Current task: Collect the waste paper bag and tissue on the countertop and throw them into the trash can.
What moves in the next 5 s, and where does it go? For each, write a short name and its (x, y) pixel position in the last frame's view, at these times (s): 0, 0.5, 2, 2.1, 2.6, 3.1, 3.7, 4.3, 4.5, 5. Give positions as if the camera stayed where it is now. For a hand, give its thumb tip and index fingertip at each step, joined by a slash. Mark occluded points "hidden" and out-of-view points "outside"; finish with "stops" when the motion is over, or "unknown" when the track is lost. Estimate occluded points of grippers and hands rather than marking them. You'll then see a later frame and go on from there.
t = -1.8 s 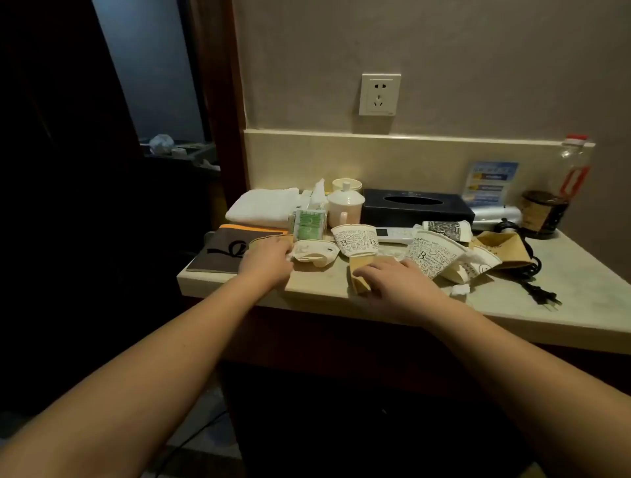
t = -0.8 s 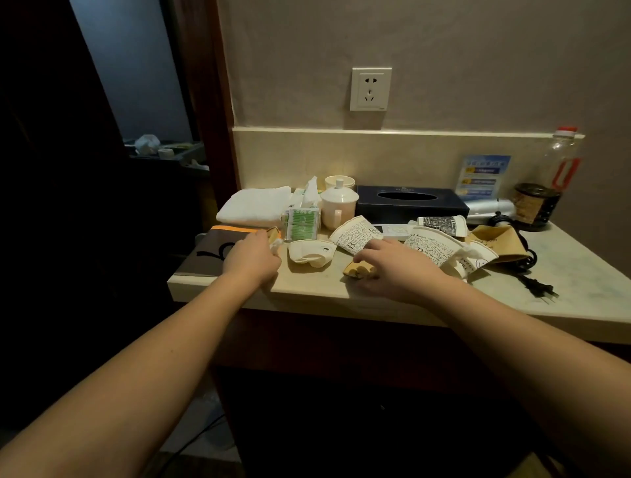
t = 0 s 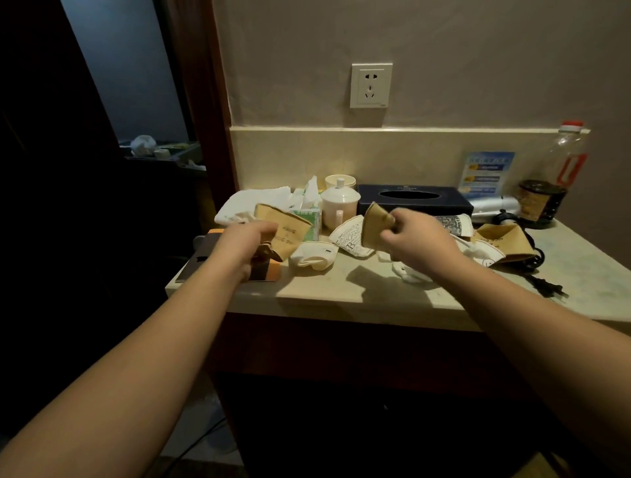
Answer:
flattened brown paper cup: (282, 231) (308, 243) (352, 287) (386, 309) outside outside outside outside outside outside
crumpled brown paper cup: (377, 227) (359, 228) (471, 284) (498, 321) outside outside outside outside outside outside
flattened white paper cup with small drawing: (314, 255) (325, 258) (386, 257) (426, 278) outside outside outside hidden hidden hidden
flattened white patterned paper cup: (350, 237) (342, 236) (468, 250) (500, 285) outside outside outside outside outside outside
left hand: (277, 227)/(274, 229) (310, 242)/(304, 245) (359, 287)/(355, 276) (396, 308)/(392, 297) outside outside outside outside outside outside
right hand: (384, 229)/(385, 234) (365, 221)/(368, 226) (486, 279)/(484, 270) (519, 319)/(515, 306) outside outside outside outside outside outside

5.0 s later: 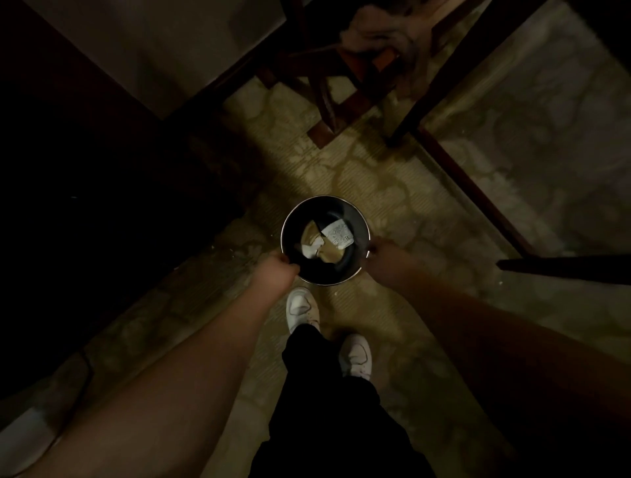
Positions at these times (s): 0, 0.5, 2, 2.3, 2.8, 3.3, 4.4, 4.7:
left hand: (299, 265)/(290, 260) (250, 342)/(246, 331) unknown
right hand: (360, 255)/(363, 250) (411, 305)/(403, 273) unknown

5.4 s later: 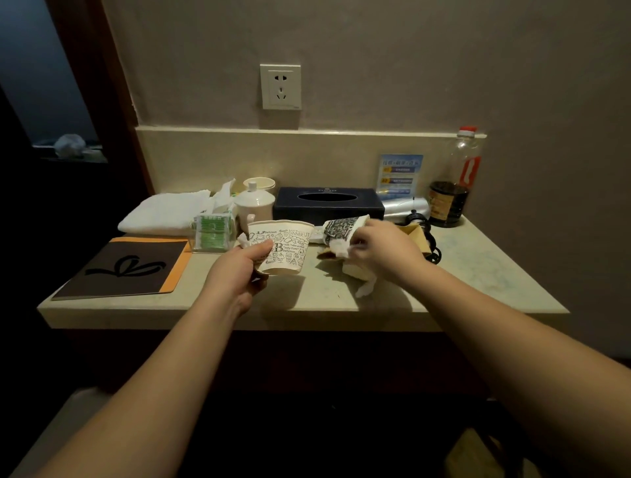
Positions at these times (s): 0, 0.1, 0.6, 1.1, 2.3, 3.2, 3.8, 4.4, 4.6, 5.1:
white doodle-print paper cup with letter B: (281, 246) (280, 245) (284, 255) (277, 241) (545, 388) outside outside outside outside outside
black patterned paper cup: (342, 230) (341, 232) (334, 244) (334, 247) outside outside outside outside outside outside
flattened brown paper cup: (329, 256) (329, 230) (323, 269) stops
left hand: (274, 245)/(270, 242) (273, 244)/(268, 242) (277, 251)/(276, 249) (270, 235)/(269, 236) (595, 400)/(587, 391) outside outside outside outside outside
right hand: (347, 245)/(348, 240) (347, 221)/(346, 220) (328, 226)/(328, 222) (327, 238)/(341, 223) outside outside outside outside outside outside

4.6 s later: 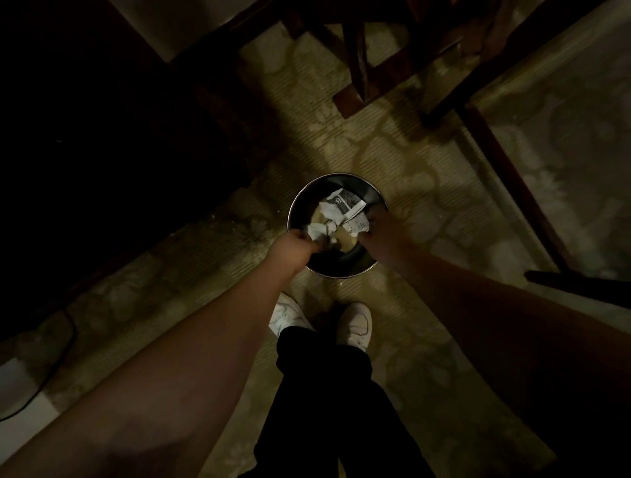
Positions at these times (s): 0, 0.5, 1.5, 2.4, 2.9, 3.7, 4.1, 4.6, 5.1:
left hand: (325, 241)/(313, 241) (287, 266)/(284, 267) unknown
right hand: (358, 233)/(364, 220) (390, 257)/(389, 241) unknown

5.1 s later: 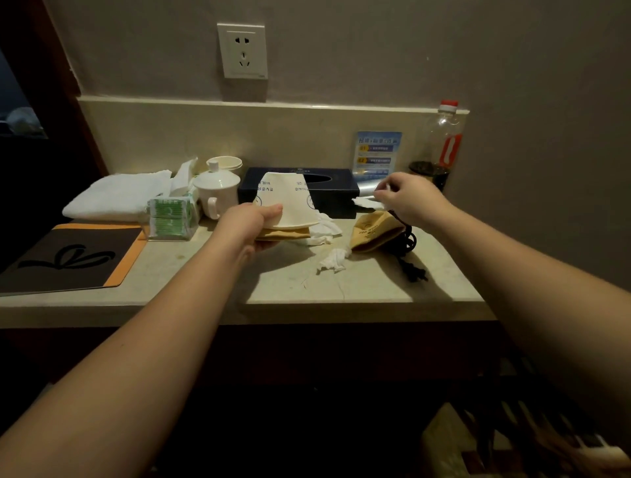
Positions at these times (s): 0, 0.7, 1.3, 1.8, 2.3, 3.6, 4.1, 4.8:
flattened brown paper cup: (286, 234) (318, 243) (317, 240) (262, 211) (268, 223) (540, 426) outside outside
white paper cup with blue lettering: (286, 200) (323, 216) (320, 212) (257, 176) (261, 189) (570, 384) outside outside
squashed brown paper cup: (376, 231) (366, 233) (365, 240) (361, 207) (330, 265) outside outside outside
crumpled white tissue: (369, 203) (369, 242) (363, 244) (373, 199) (337, 256) hidden outside outside
left hand: (283, 207)/(274, 211) (321, 222)/(310, 228) (318, 217)/(302, 220) (254, 187)/(252, 187) (261, 202)/(259, 201) (579, 400)/(563, 385) outside outside
right hand: (372, 189)/(374, 188) (365, 225)/(371, 206) (362, 229)/(378, 224) (380, 198)/(367, 191) (331, 259)/(325, 252) outside outside outside

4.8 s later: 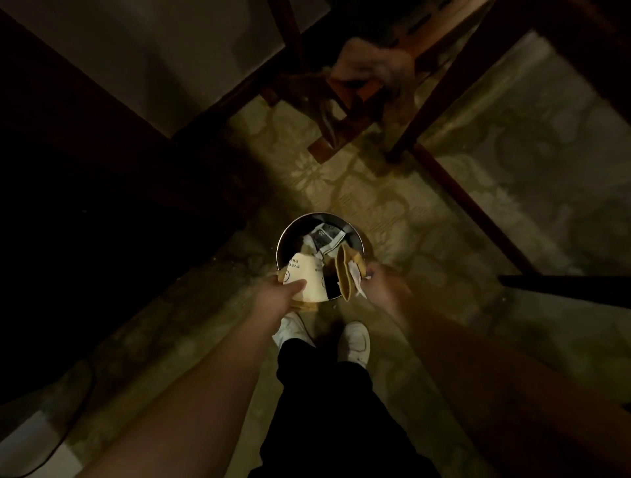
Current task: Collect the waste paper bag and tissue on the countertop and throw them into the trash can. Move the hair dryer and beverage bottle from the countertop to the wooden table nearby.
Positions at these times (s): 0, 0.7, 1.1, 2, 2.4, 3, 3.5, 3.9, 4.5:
flattened brown paper cup: (304, 306) (312, 261) (312, 261) (312, 261) hidden hidden hidden hidden hidden
white paper cup with blue lettering: (306, 278) (318, 258) (318, 258) hidden hidden hidden hidden hidden hidden
squashed brown paper cup: (349, 271) (325, 238) (325, 238) (325, 238) hidden hidden hidden hidden hidden
crumpled white tissue: (357, 279) (341, 259) (341, 259) (341, 259) hidden hidden hidden hidden hidden
left hand: (306, 283)/(298, 279) (306, 267)/(302, 273) (281, 278)/(278, 286) unknown
right hand: (359, 273)/(367, 277) (338, 262)/(344, 256) (354, 287)/(356, 287) unknown

